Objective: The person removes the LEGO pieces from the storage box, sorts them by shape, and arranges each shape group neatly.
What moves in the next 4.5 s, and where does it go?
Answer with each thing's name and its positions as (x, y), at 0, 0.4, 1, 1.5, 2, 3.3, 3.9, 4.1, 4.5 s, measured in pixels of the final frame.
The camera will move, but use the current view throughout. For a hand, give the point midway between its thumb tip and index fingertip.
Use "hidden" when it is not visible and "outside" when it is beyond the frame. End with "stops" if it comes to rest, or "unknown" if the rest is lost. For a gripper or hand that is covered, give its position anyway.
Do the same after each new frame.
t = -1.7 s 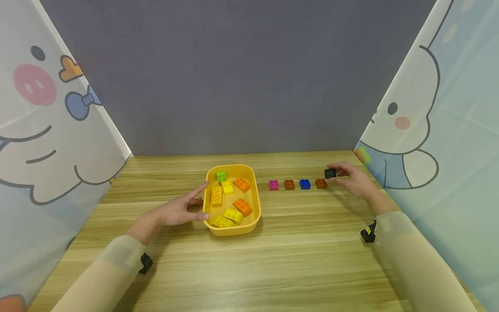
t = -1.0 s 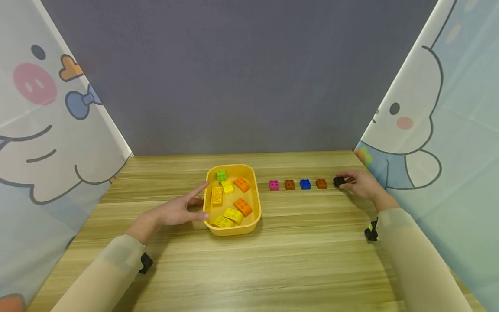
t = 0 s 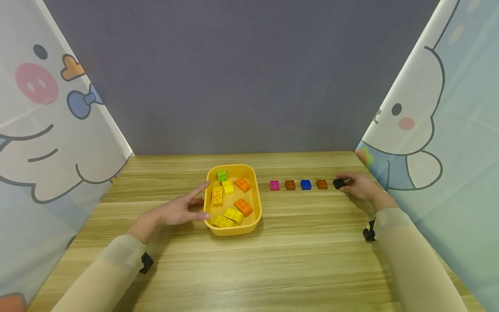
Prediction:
lime green square brick: (222, 176) (222, 176) (222, 176) (222, 176) (222, 176) (227, 187) stops
right hand: (342, 184) (343, 180) (314, 176) (255, 174) (222, 177) (223, 190) stops

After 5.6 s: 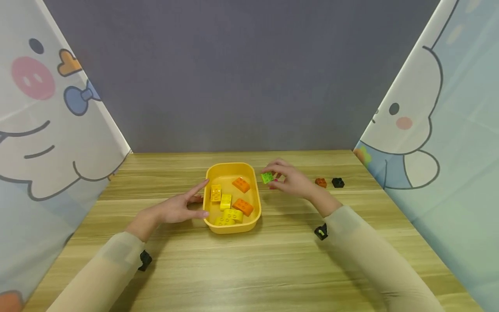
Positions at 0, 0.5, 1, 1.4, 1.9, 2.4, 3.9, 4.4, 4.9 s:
lime green square brick: (267, 178) (327, 165) (354, 173) (356, 181) stops
right hand: (264, 180) (327, 167) (356, 174) (359, 181) (359, 182) (362, 178) (232, 197) (223, 204) (221, 205)

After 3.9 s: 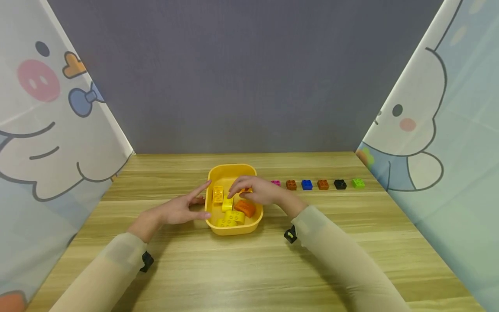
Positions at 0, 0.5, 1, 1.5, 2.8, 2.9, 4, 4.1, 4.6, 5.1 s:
yellow curved brick: (228, 204) (227, 205) (226, 202) (228, 202) (232, 182) (235, 180) (281, 201) stops
right hand: (233, 198) (225, 205) (222, 206) (225, 205) (227, 186) (231, 184) (280, 202) stops

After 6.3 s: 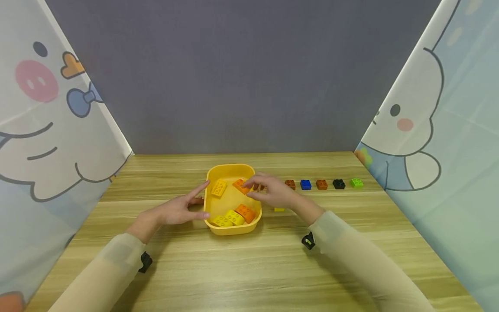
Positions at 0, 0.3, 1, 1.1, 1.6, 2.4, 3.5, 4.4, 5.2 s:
yellow rectangular brick: (235, 218) (235, 218) (229, 213) (228, 212) (229, 211) (224, 200) (292, 192) (295, 201) (295, 201)
right hand: (244, 195) (226, 208) (224, 218) (222, 216) (224, 216) (220, 204) (293, 194) (296, 201) (296, 199)

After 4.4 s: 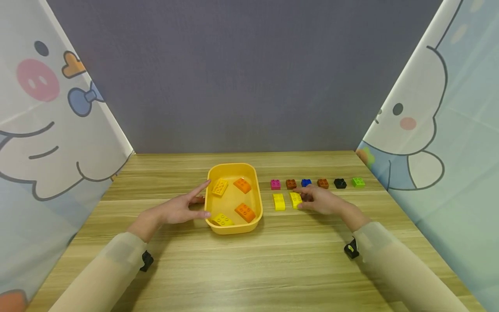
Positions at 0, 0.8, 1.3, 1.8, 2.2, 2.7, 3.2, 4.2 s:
yellow rectangular brick: (223, 220) (223, 220) (223, 220) (223, 220) (221, 220) (222, 217) (225, 214) (226, 192)
right hand: (297, 201) (297, 198) (272, 195) (227, 207) (220, 223) (220, 219) (222, 218) (223, 197)

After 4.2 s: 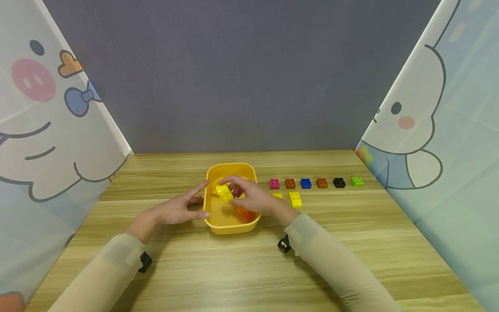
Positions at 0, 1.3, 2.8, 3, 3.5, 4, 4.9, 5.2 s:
yellow rectangular brick: (225, 192) (279, 186) (312, 200) stops
right hand: (222, 197) (279, 189) (314, 200) (314, 199) (315, 198) (302, 188) (235, 207) (231, 207)

